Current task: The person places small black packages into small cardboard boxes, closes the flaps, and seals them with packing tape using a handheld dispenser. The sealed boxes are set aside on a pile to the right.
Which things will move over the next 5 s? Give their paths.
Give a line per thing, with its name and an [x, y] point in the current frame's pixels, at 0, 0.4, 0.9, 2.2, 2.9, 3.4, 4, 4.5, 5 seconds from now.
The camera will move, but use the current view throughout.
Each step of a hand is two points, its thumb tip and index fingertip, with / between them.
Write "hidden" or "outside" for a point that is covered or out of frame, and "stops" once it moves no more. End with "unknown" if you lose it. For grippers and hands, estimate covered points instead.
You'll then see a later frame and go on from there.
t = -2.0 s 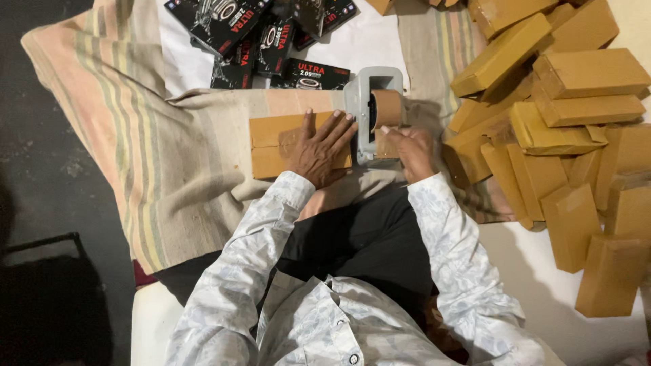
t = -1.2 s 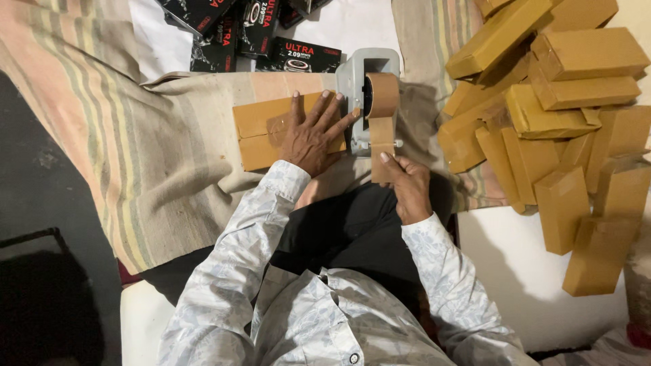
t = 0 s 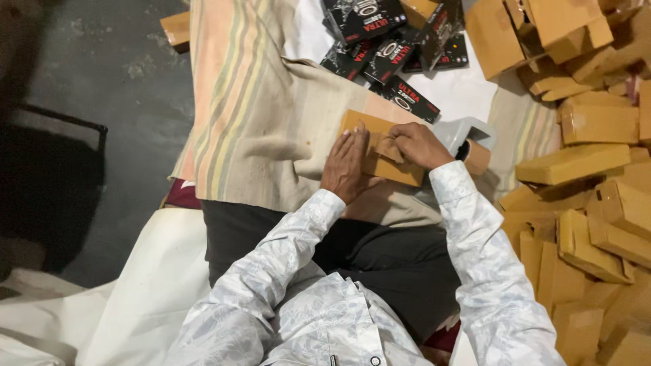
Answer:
brown cardboard box: [381, 148] [381, 150] [382, 148] [390, 145] [397, 145] [388, 138] [384, 141] [392, 135] [386, 146]
left hand: [381, 182]/[363, 126] [380, 182]/[367, 132] [375, 180]/[374, 140] [357, 168]/[363, 142] [395, 155]/[388, 117] [413, 127]/[403, 92] [365, 121]/[340, 106] [342, 120]/[331, 115] [401, 132]/[400, 99]
right hand: [399, 141]/[392, 141] [392, 140]/[392, 145] [394, 146]/[399, 147] [363, 164]/[386, 128] [367, 154]/[398, 123] [398, 156]/[424, 124] [378, 124]/[411, 103] [355, 118]/[379, 89] [348, 176]/[366, 148]

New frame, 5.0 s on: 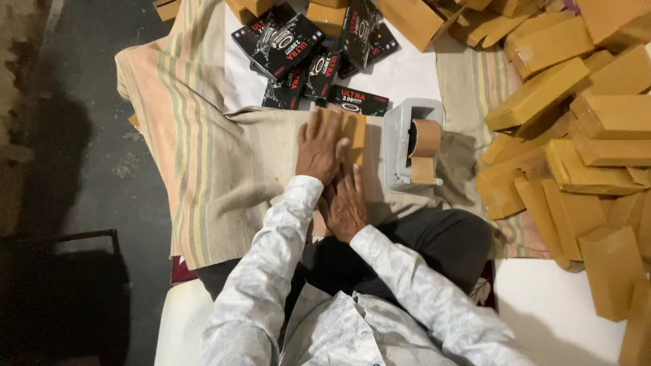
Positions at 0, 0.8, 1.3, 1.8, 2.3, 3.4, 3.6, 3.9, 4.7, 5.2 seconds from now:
brown cardboard box: [337, 158] [335, 150] [334, 159] [332, 163] [315, 155] [314, 150] [316, 151] [318, 152] [315, 158] [325, 147]
left hand: [346, 139]/[333, 111] [374, 133]/[369, 99] [367, 121]/[351, 88] [340, 130]/[321, 102] [349, 128]/[334, 94] [295, 169]/[272, 155] [302, 168]/[274, 154] [303, 170]/[273, 155] [296, 134]/[272, 110] [283, 150]/[259, 144]
right hand: [314, 198]/[319, 167] [328, 201]/[331, 179] [323, 204]/[332, 177] [319, 209]/[332, 171] [330, 200]/[324, 213] [298, 161]/[304, 125] [321, 182]/[327, 148] [321, 134]/[327, 101] [331, 183]/[348, 157] [343, 115]/[344, 91]

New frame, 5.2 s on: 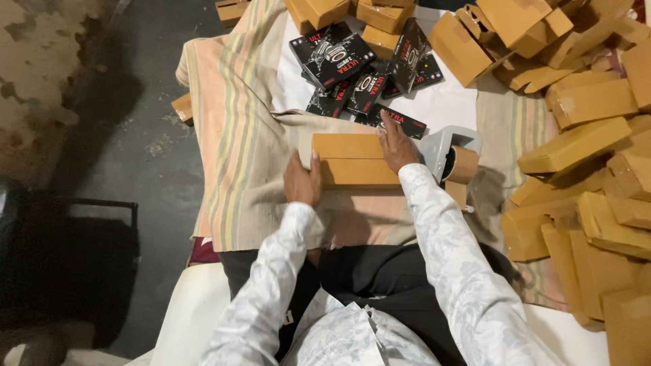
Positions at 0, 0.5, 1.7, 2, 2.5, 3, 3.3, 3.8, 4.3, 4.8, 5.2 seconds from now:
brown cardboard box: [357, 161] [357, 161] [368, 168] [374, 166] [374, 159] [359, 147] [358, 146] [359, 147] [368, 171] [367, 133] [371, 9]
left hand: [318, 156]/[295, 146] [321, 136]/[311, 123] [333, 149]/[327, 138] [333, 148]/[330, 139] [338, 168]/[325, 175] [343, 174]/[328, 155] [338, 173]/[327, 154] [341, 172]/[330, 156] [349, 198]/[335, 179] [331, 188]/[321, 168] [351, 175]/[334, 151]
right hand: [380, 134]/[385, 112] [382, 174]/[399, 153] [368, 135]/[375, 140] [343, 162]/[354, 138] [374, 158]/[400, 134] [360, 170]/[370, 143] [352, 180]/[360, 154] [351, 186]/[360, 161] [378, 209]/[376, 200] [386, 172]/[382, 168] [386, 43]/[380, 50]

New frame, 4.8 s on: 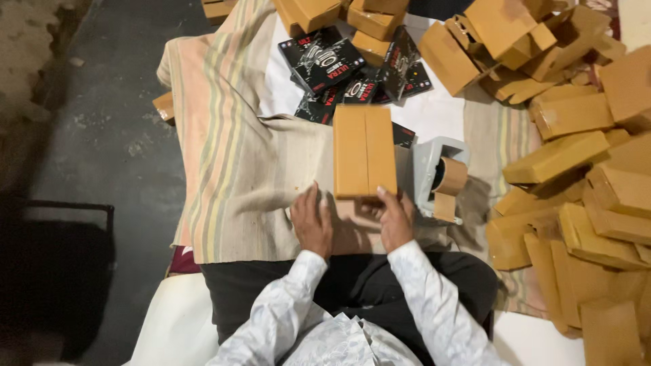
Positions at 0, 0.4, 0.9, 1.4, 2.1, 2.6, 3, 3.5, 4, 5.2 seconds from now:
brown cardboard box: [364, 151] [370, 27] hidden hidden hidden hidden hidden hidden hidden hidden
yellowish cardboard box: [556, 159] [556, 159] [556, 159] [556, 159] [556, 159] [556, 159] [571, 170] [532, 126] [349, 184] [362, 181]
left hand: [327, 206]/[317, 185] [347, 192]/[330, 167] [352, 187]/[335, 162] [352, 201]/[336, 175] [395, 208]/[394, 183] [396, 206]/[394, 186] [398, 209]/[394, 188] [389, 209]/[386, 188] [304, 212]/[291, 197] [342, 204]/[321, 169]
right hand: [383, 192]/[379, 186] [384, 60]/[378, 67] [349, 93]/[336, 94] [422, 272]/[423, 278] [435, 260]/[438, 268] [454, 247]/[453, 250] [535, 171]/[590, 187] [510, 177]/[540, 158] [365, 230]/[383, 181] [390, 200]/[395, 201]

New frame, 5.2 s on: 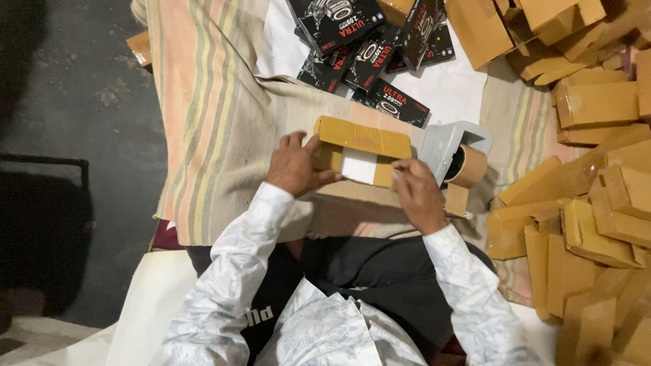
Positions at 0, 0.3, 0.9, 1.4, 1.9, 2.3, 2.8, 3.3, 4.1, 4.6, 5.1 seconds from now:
yellowish cardboard box: [361, 153] [371, 148] [373, 166] [372, 155] [366, 160] [366, 161] [377, 159] [373, 169] [368, 163] [373, 168] [361, 171]
black ULTRA watch package: hidden hidden hidden [419, 21] [441, 34] [449, 172] [389, 203] [397, 188] [372, 163] [367, 167] [362, 169]
left hand: [337, 177]/[316, 136] [345, 158]/[345, 129] [332, 165]/[358, 132] [337, 167]/[365, 140] [332, 165]/[363, 130] [337, 154]/[365, 126] [337, 154]/[362, 131] [333, 165]/[363, 130] [352, 187]/[365, 130] [350, 193]/[363, 129] [362, 179]/[375, 155]
right hand: [390, 179]/[395, 180] [369, 180]/[388, 157] [438, 171]/[437, 156] [397, 45]/[425, 26] [463, 22]/[469, 24] [525, 167]/[516, 158] [402, 264]/[425, 220] [415, 212]/[421, 197] [374, 203]/[378, 194] [413, 215]/[414, 194] [382, 206]/[384, 188]

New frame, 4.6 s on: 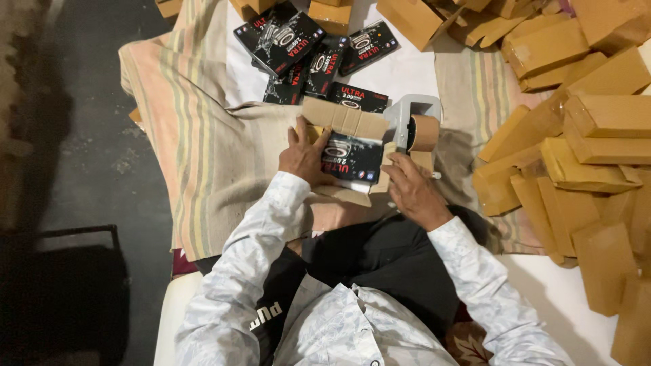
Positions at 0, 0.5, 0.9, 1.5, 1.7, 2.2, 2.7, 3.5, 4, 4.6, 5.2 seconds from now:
yellowish cardboard box: [344, 156] [337, 162] [336, 169] [337, 167] [349, 166] [352, 165] [352, 165] [352, 164] [349, 164] [342, 162] [340, 161]
strip of brown tape: hidden hidden hidden [432, 173] [432, 173] [428, 172] [437, 181] [429, 202] [400, 217] [354, 169] [342, 162]
left hand: [335, 184]/[329, 127] [343, 170]/[347, 146] [351, 217]/[345, 169] [353, 208]/[366, 153] [365, 206]/[383, 154] [377, 201]/[405, 159] [378, 199]/[408, 162] [381, 198]/[409, 160] [377, 198]/[402, 157] [352, 194]/[319, 134] [346, 193]/[340, 140]
right hand: [393, 186]/[386, 167] [368, 189]/[363, 172] [364, 158]/[371, 148] [420, 193]/[430, 176] [448, 175]/[458, 164] [428, 168]/[436, 159] [436, 183]/[448, 169] [426, 205]/[435, 196] [394, 220]/[404, 215] [367, 161]/[373, 134] [353, 151]/[369, 136]

